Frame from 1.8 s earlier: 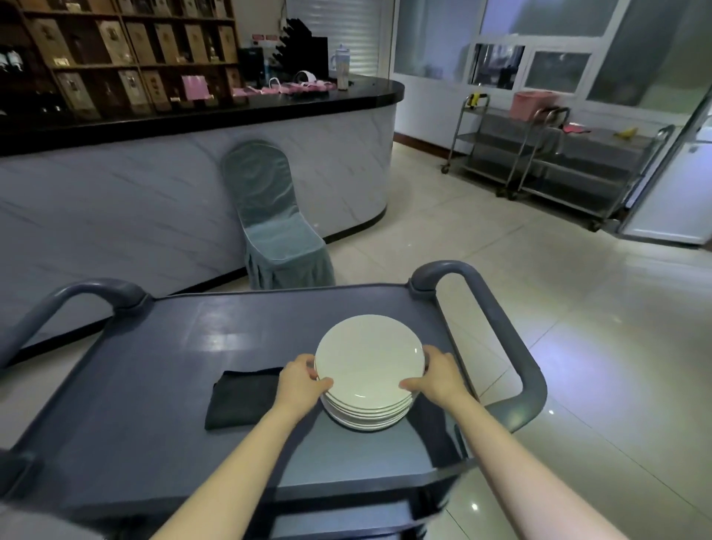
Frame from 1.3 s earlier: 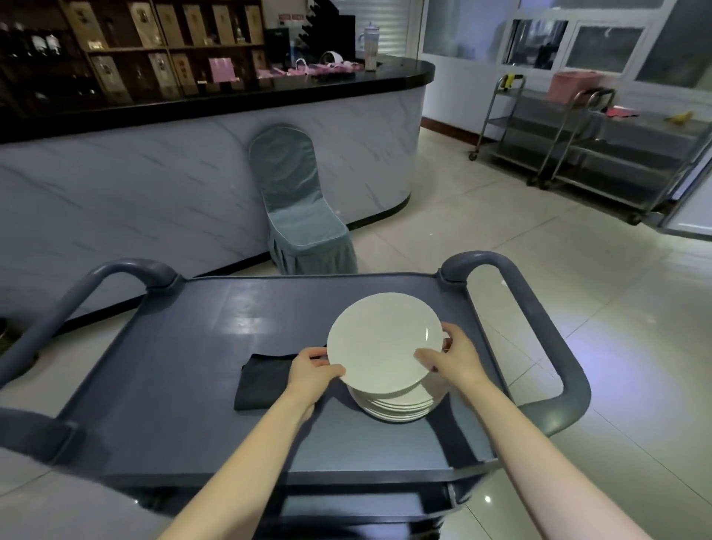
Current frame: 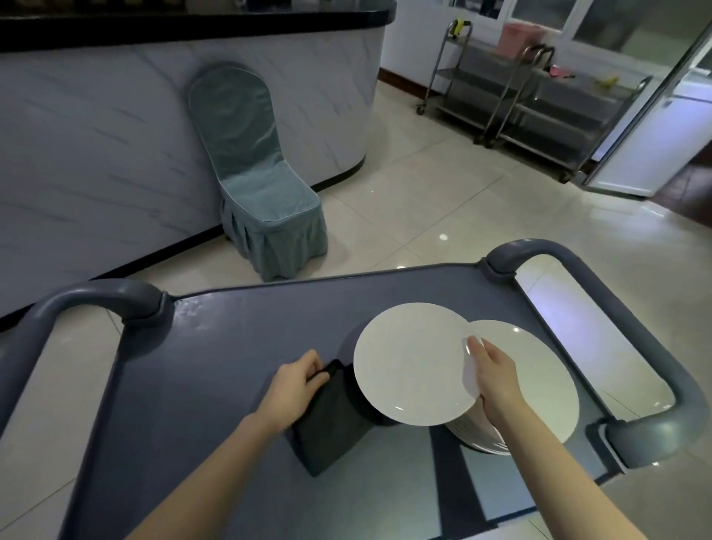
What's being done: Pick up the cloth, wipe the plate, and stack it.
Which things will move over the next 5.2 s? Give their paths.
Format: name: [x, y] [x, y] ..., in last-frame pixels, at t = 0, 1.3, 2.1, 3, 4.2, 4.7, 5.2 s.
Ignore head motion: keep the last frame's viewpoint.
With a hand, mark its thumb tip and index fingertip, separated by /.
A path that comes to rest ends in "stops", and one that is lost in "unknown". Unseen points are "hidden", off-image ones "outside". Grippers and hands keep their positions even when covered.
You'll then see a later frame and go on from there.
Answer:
white round plate: [418, 364] [359, 329] [382, 351] [395, 328] [406, 390] [410, 366] [401, 345]
dark purple and gray cloth: [332, 419] [351, 388] [350, 390] [344, 399] [344, 420] [340, 409] [342, 416]
left hand: [325, 373]/[317, 378] [407, 369]/[412, 326] [364, 331]/[357, 292] [387, 391]/[381, 354] [380, 329]/[374, 332] [353, 310]/[351, 320] [330, 324]/[336, 350]
right hand: [467, 342]/[455, 354] [409, 311]/[394, 314] [415, 316]/[425, 339] [448, 300]/[434, 305] [389, 320]/[378, 321] [428, 299]/[418, 301] [447, 292]/[438, 294]

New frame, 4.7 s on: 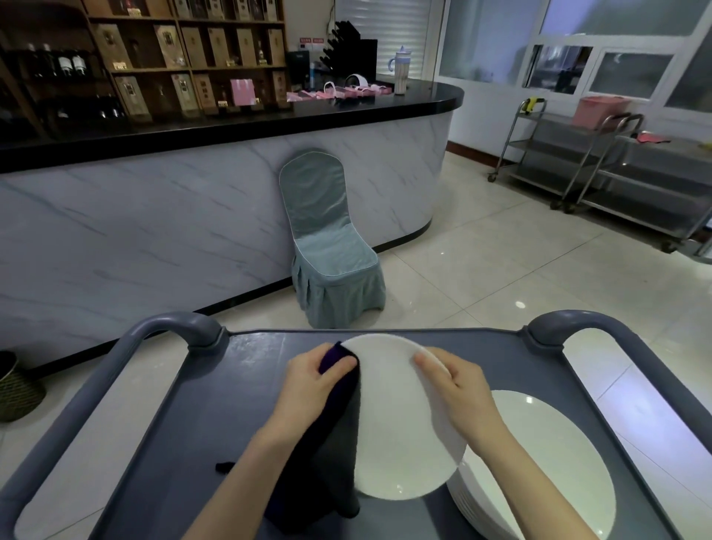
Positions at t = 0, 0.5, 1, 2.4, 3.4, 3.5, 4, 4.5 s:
white round plate: [394, 416] [391, 395] [386, 371] [394, 396] [398, 410] [404, 416] [395, 434] [396, 422]
left hand: [352, 355]/[349, 365] [335, 368]/[336, 393] [331, 358]/[343, 371] [336, 365]/[344, 383] [363, 348]/[359, 364] [373, 351]/[367, 366] [364, 361]/[354, 377] [344, 364]/[343, 382]
right hand: [417, 352]/[403, 352] [439, 349]/[425, 348] [444, 337]/[429, 351] [440, 345]/[440, 374] [405, 344]/[405, 356] [395, 345]/[420, 365] [395, 359]/[423, 386] [402, 348]/[427, 377]

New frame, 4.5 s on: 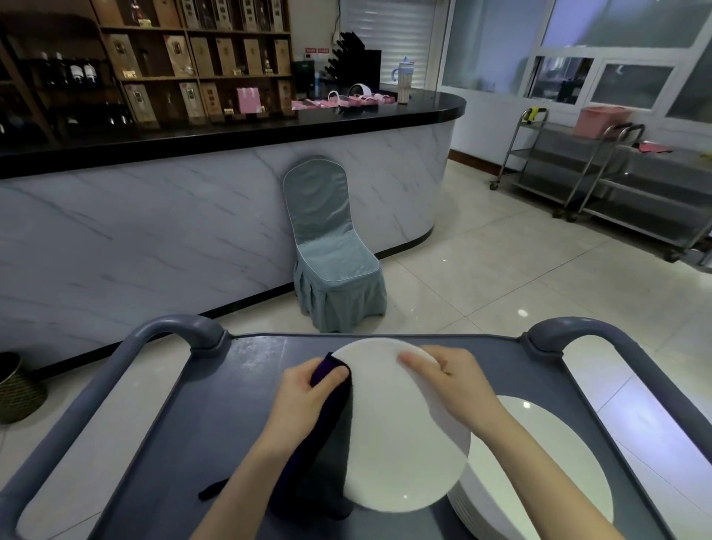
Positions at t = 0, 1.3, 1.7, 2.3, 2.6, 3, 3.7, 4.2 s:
white round plate: [394, 424] [375, 362] [388, 412] [369, 375] [395, 400] [370, 365] [368, 371] [379, 342]
dark purple and gray cloth: [316, 445] [336, 444] [295, 451] [310, 435] [305, 435] [342, 445] [313, 417] [334, 396]
left hand: [344, 367]/[342, 384] [316, 363]/[329, 367] [359, 352]/[356, 365] [309, 346]/[319, 367] [350, 341]/[347, 362] [318, 368]/[329, 378] [309, 327]/[333, 343] [405, 364]/[403, 313]
right hand: [400, 351]/[425, 381] [432, 339]/[413, 347] [383, 350]/[396, 367] [420, 333]/[413, 340] [390, 332]/[411, 353] [425, 358]/[407, 359] [377, 421]/[349, 386] [415, 323]/[382, 338]

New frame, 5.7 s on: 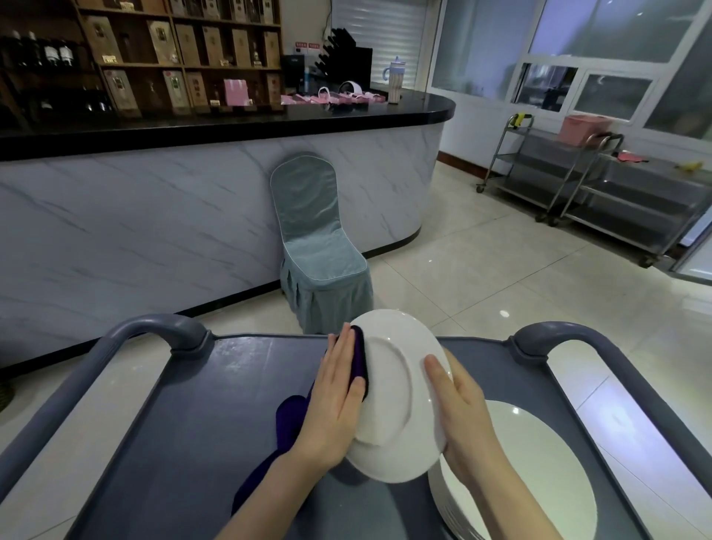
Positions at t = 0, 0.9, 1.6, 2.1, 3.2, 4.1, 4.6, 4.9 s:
white round plate: [392, 395] [395, 372] [399, 358] [384, 379] [415, 376] [450, 404] [426, 406] [341, 399]
dark purple and gray cloth: [300, 423] [297, 432] [317, 436] [328, 430] [321, 444] [345, 457] [341, 481] [323, 479]
left hand: [359, 375]/[354, 328] [354, 383]/[337, 342] [387, 440]/[396, 380] [407, 403]/[411, 351] [381, 384]/[372, 343] [446, 414]/[444, 369] [360, 391]/[369, 391] [284, 379]/[286, 378]
right hand: [421, 354]/[409, 340] [448, 342]/[429, 330] [457, 338]/[441, 327] [427, 362]/[406, 349] [450, 343]/[432, 334] [476, 379]/[460, 362] [427, 396]/[422, 369] [330, 435]/[307, 410]

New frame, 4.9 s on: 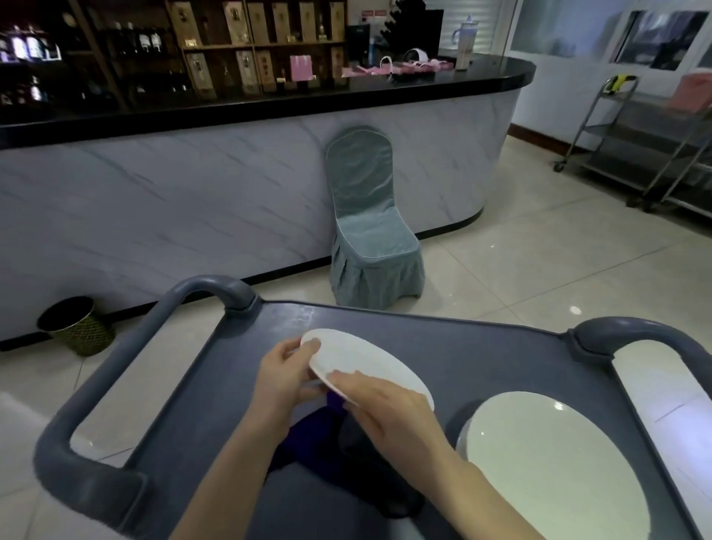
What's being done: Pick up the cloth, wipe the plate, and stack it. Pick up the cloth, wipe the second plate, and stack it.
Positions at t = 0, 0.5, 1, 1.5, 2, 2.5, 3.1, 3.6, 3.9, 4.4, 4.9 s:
white round plate: [367, 369] [273, 372] [261, 382] stops
white round plate: [556, 477] [556, 477] [556, 477] [556, 477] [556, 477] [534, 480] [526, 475] [441, 407] [432, 399] [440, 405] [435, 403]
dark purple and gray cloth: [339, 457] [339, 457] [339, 457] [339, 457] [339, 457] [339, 457] [339, 457] [339, 457] [339, 457] [349, 444] [379, 373]
left hand: [314, 342]/[316, 342] [223, 375]/[221, 357] [212, 397]/[217, 371] [220, 384]/[222, 361] [395, 405]/[401, 398] [484, 449]/[484, 423] [468, 434]/[470, 412] [384, 388]/[386, 368] [349, 367]/[356, 358] [354, 377]/[344, 375] [403, 324]/[398, 337]
right hand: [352, 400]/[331, 373] [310, 389]/[318, 367] [295, 403]/[303, 377] [303, 394]/[312, 374] [464, 413]/[463, 393] [591, 490]/[608, 450] [587, 488]/[603, 444] [488, 402]/[498, 369] [476, 380]/[473, 354] [482, 379]/[479, 355] [482, 377]/[475, 352]

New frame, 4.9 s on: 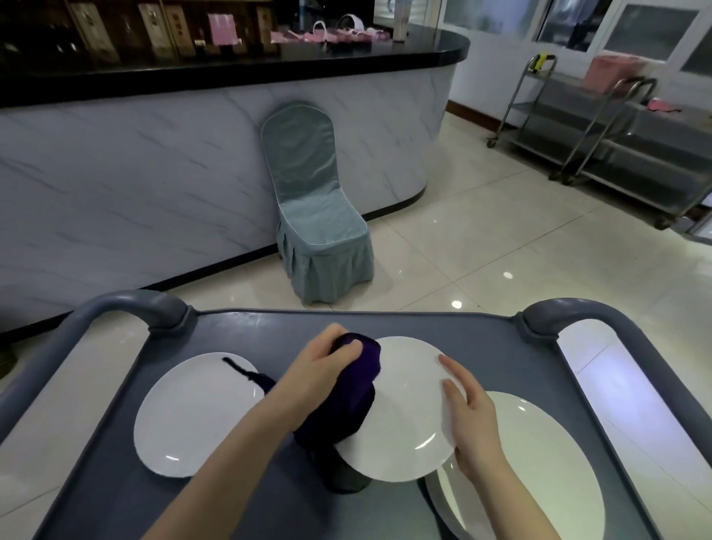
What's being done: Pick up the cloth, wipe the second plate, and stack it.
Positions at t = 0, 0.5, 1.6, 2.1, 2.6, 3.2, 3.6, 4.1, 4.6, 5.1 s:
white round plate: [398, 409] [399, 390] [404, 382] [396, 388] [380, 416] [389, 399] [408, 393] [373, 438] [392, 422] [398, 405]
dark purple and gray cloth: [339, 401] [369, 407] [343, 416] [329, 418] [353, 402] [365, 422] [315, 419] [326, 413] [303, 457] [309, 462]
left hand: [362, 342]/[357, 355] [398, 459]/[433, 427] [388, 414]/[390, 351] [382, 374]/[381, 327] [407, 400]/[430, 352] [414, 458]/[445, 408] [370, 418]/[383, 366] [413, 369]/[416, 329] [343, 365]/[341, 370] [336, 368]/[338, 374]
right hand: [446, 381]/[437, 357] [463, 373]/[459, 344] [468, 361]/[472, 332] [460, 369]/[468, 342] [441, 387]/[442, 357] [453, 381]/[456, 353] [475, 371]/[482, 345] [426, 384]/[412, 362] [448, 379]/[435, 362] [454, 356]/[438, 340]

